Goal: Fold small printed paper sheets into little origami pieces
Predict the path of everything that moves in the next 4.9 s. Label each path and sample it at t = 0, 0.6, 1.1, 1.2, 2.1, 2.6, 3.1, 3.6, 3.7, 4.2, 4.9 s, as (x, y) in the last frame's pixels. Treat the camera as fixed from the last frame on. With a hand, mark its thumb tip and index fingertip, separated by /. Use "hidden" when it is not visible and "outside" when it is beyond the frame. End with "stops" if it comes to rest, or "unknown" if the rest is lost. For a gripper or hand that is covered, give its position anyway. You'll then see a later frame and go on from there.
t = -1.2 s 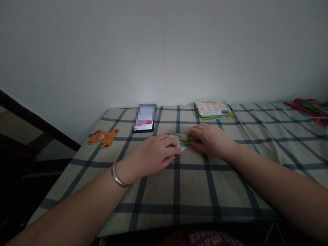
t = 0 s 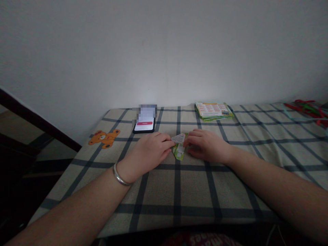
left hand: (169, 149)/(174, 147) (172, 150)/(178, 146) (176, 156)/(179, 153) (174, 155)/(178, 152) (177, 155)/(177, 152) (176, 153)/(178, 150) (177, 151)/(174, 152) (175, 149)/(174, 151) (174, 147)/(174, 149) (175, 149)/(179, 147) (175, 150)/(181, 149)
right hand: (189, 150)/(185, 147) (186, 150)/(183, 146) (185, 156)/(186, 153) (185, 154)/(186, 153) (185, 150)/(187, 149) (185, 152)/(186, 150) (183, 150)/(185, 151) (185, 146)/(186, 148) (185, 146)/(186, 148) (186, 143)/(188, 146) (185, 143)/(188, 145)

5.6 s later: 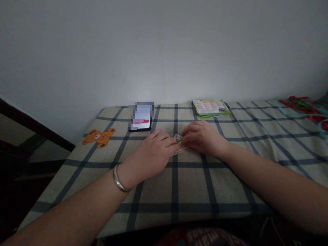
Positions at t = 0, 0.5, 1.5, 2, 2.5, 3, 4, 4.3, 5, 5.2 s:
left hand: (171, 152)/(181, 148) (172, 153)/(180, 149) (165, 150)/(172, 150) (165, 150)/(169, 154) (165, 150)/(168, 154) (165, 149)/(168, 152) (168, 145)/(174, 125) (171, 143)/(174, 136) (173, 143)/(173, 140) (171, 142)/(171, 143)
right hand: (186, 143)/(182, 144) (185, 147)/(184, 150) (196, 143)/(191, 145) (200, 141)/(196, 143) (203, 140)/(198, 143) (190, 143)/(189, 139) (185, 141)/(188, 141) (184, 142)/(187, 142) stops

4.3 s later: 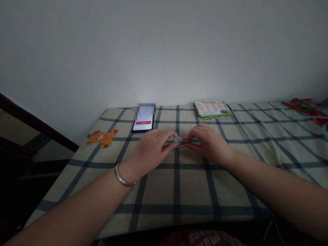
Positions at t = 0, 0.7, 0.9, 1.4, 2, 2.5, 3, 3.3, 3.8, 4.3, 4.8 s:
small folded green and white printed paper: (178, 141) (179, 141) (180, 141) (180, 141) (180, 147) (177, 148) (177, 147) (179, 147) (179, 144) stops
left hand: (173, 145)/(176, 137) (175, 144)/(175, 141) (173, 143)/(173, 144) (173, 144)/(172, 145) (173, 149)/(175, 152) (170, 145)/(174, 148) (172, 149)/(177, 149) (174, 151)/(178, 150) (175, 155)/(179, 148) (174, 150)/(173, 151) (176, 147)/(172, 147)
right hand: (186, 144)/(188, 143) (187, 143)/(187, 143) (186, 144)/(187, 144) (188, 144)/(188, 144) (186, 147)/(184, 146) (185, 152)/(183, 151) (187, 145)/(182, 146) (186, 144)/(185, 144) (185, 148)/(186, 147) (184, 149)/(184, 148) (183, 144)/(184, 145)

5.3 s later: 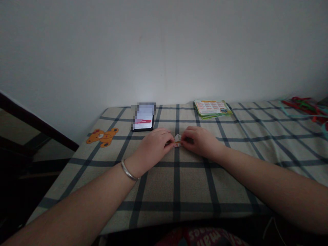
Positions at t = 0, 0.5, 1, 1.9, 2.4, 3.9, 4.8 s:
left hand: (175, 145)/(173, 145) (170, 143)/(175, 139) (174, 146)/(180, 145) (173, 147)/(181, 145) (172, 148)/(181, 145) (170, 150)/(178, 145) (166, 150)/(178, 146)

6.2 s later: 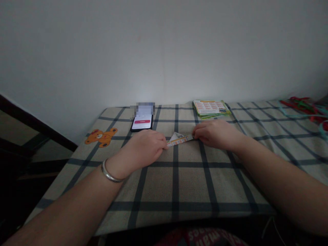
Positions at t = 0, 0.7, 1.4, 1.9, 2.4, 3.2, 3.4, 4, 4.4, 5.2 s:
left hand: (163, 147)/(167, 150) (167, 143)/(169, 136) (169, 145)/(170, 142) (169, 144)/(170, 142) (171, 143)/(173, 140) (171, 145)/(176, 145) (173, 146)/(176, 145) (172, 143)/(173, 144) stops
right hand: (200, 136)/(196, 139) (190, 139)/(191, 138) (186, 144)/(185, 142) (186, 142)/(184, 141) (186, 140)/(186, 139) (188, 137)/(187, 137) (188, 138)/(188, 138) (186, 139)/(185, 139) (184, 141)/(183, 139) (181, 137)/(183, 142)

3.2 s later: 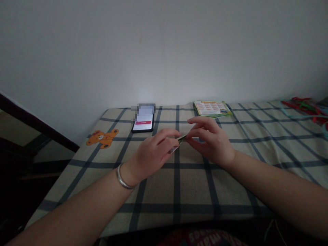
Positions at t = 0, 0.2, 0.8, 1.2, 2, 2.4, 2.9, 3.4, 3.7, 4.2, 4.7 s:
left hand: (173, 147)/(177, 147) (174, 148)/(177, 147) (173, 145)/(175, 146) (173, 144)/(175, 146) (175, 143)/(175, 144) (175, 143)/(174, 144) (173, 141)/(173, 142) (176, 142)/(174, 144) (175, 141)/(175, 144) (178, 142)/(176, 146) (179, 144)/(175, 148)
right hand: (189, 139)/(189, 139) (190, 140)/(189, 140) (188, 141)/(187, 140) (185, 142)/(185, 141) (183, 138)/(185, 144) (185, 137)/(187, 138) (186, 142)/(188, 141) (186, 141)/(186, 142) (186, 142)/(184, 141) (186, 142)/(182, 140) (184, 143)/(183, 143)

